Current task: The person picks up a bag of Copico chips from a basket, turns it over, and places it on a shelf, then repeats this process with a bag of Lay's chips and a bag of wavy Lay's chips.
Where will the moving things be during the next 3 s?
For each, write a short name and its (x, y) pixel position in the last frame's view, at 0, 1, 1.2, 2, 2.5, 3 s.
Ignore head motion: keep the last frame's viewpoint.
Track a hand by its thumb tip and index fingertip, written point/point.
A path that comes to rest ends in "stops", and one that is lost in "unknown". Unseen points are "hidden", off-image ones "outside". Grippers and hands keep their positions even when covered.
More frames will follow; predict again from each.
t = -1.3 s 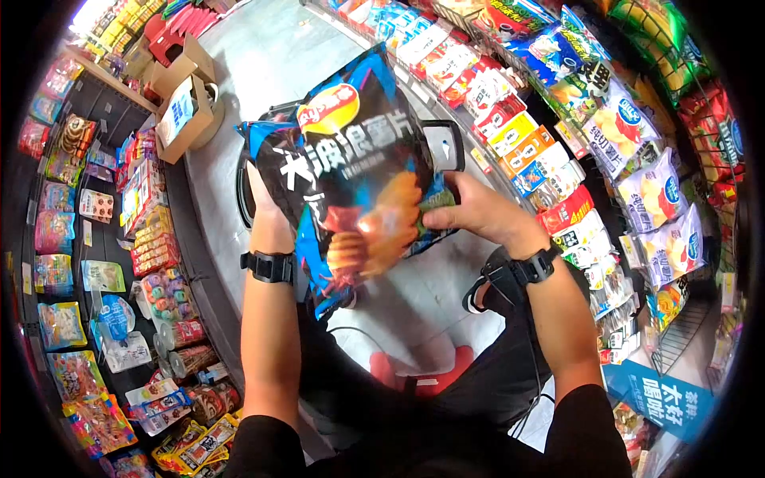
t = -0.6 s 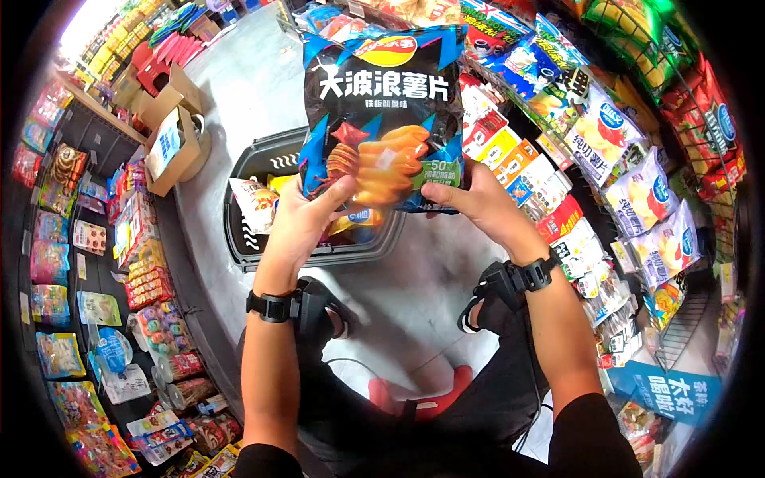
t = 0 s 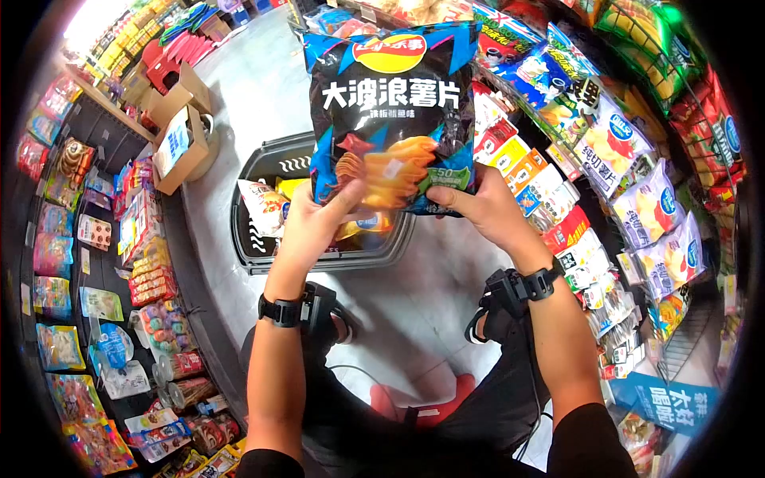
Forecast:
black and blue bag of wavy Lay's chips: (392, 122) (386, 129) (390, 133) (330, 142) (368, 140) (363, 121)
left hand: (358, 181)/(361, 169) (354, 194)/(356, 183) (361, 190)/(361, 179) (349, 173)/(354, 161) (371, 230)/(371, 199) (359, 211)/(355, 187)
right hand: (431, 189)/(429, 170) (424, 195)/(425, 178) (427, 188)/(428, 175) (440, 193)/(444, 141) (461, 209)/(452, 198) (440, 206)/(435, 202)

